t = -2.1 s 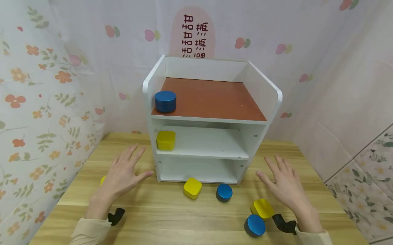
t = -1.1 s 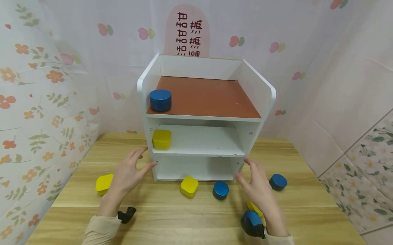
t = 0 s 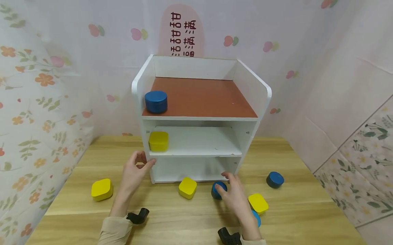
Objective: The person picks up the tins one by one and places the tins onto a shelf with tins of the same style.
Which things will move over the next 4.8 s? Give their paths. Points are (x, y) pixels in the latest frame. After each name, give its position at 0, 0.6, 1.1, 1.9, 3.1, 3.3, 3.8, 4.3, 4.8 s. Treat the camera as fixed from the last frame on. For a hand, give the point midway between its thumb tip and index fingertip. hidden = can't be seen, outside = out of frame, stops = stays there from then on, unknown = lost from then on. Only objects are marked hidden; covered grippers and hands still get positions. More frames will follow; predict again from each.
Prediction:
round blue tin: (218, 190) (218, 189) (218, 189) (217, 184) (200, 167) (200, 161) (197, 142) (193, 113) (192, 100)
right hand: (221, 180) (218, 187) (218, 189) (216, 185) (199, 170) (200, 163) (197, 145) (193, 114) (191, 99)

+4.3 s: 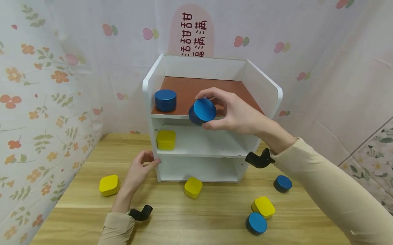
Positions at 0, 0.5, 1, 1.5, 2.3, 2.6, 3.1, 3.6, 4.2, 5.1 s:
round blue tin: (202, 112) (202, 99) (196, 101) (192, 102) stops
right hand: (202, 113) (201, 98) (194, 98) (190, 100) (190, 93) (194, 89) (210, 92) (226, 122) (247, 156) (257, 198)

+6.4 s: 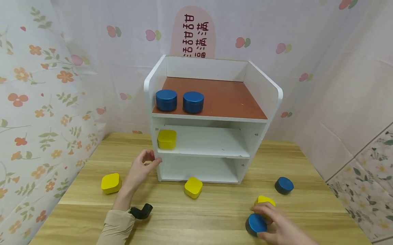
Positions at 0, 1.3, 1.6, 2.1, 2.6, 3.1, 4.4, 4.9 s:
round blue tin: (256, 225) (250, 223) (240, 213) (232, 195) (238, 180) (231, 165) (220, 104) (219, 104)
right hand: (256, 223) (248, 228) (239, 217) (231, 199) (237, 182) (231, 168) (218, 104) (216, 102)

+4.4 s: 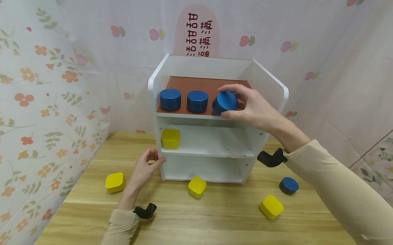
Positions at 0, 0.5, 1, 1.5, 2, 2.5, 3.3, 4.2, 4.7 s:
right hand: (223, 103) (221, 101) (221, 100) (217, 90) (243, 74) (269, 97) (302, 151) (302, 174) (294, 181)

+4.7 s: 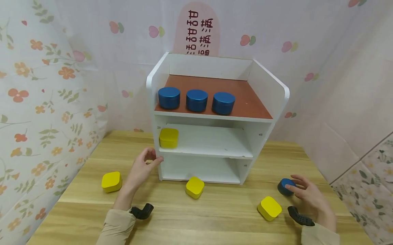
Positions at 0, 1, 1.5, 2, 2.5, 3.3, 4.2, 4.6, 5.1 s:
round blue tin: (287, 186) (291, 187) (290, 181) (287, 174) (291, 169) (272, 163) (267, 137) (261, 115) (254, 104)
right hand: (292, 182) (289, 184) (287, 179) (284, 172) (287, 167) (267, 161) (261, 138) (257, 115) (249, 103)

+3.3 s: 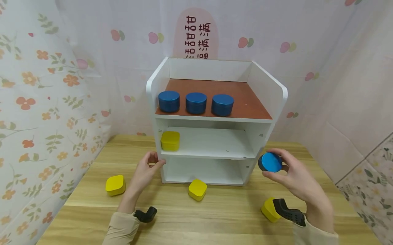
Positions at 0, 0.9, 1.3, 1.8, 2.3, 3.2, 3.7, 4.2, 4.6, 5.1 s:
round blue tin: (270, 163) (262, 136) (256, 115) (250, 105) stops
right hand: (268, 162) (260, 138) (255, 116) (247, 104) (245, 102) (247, 97) (238, 99) (215, 136) (201, 157) (190, 171)

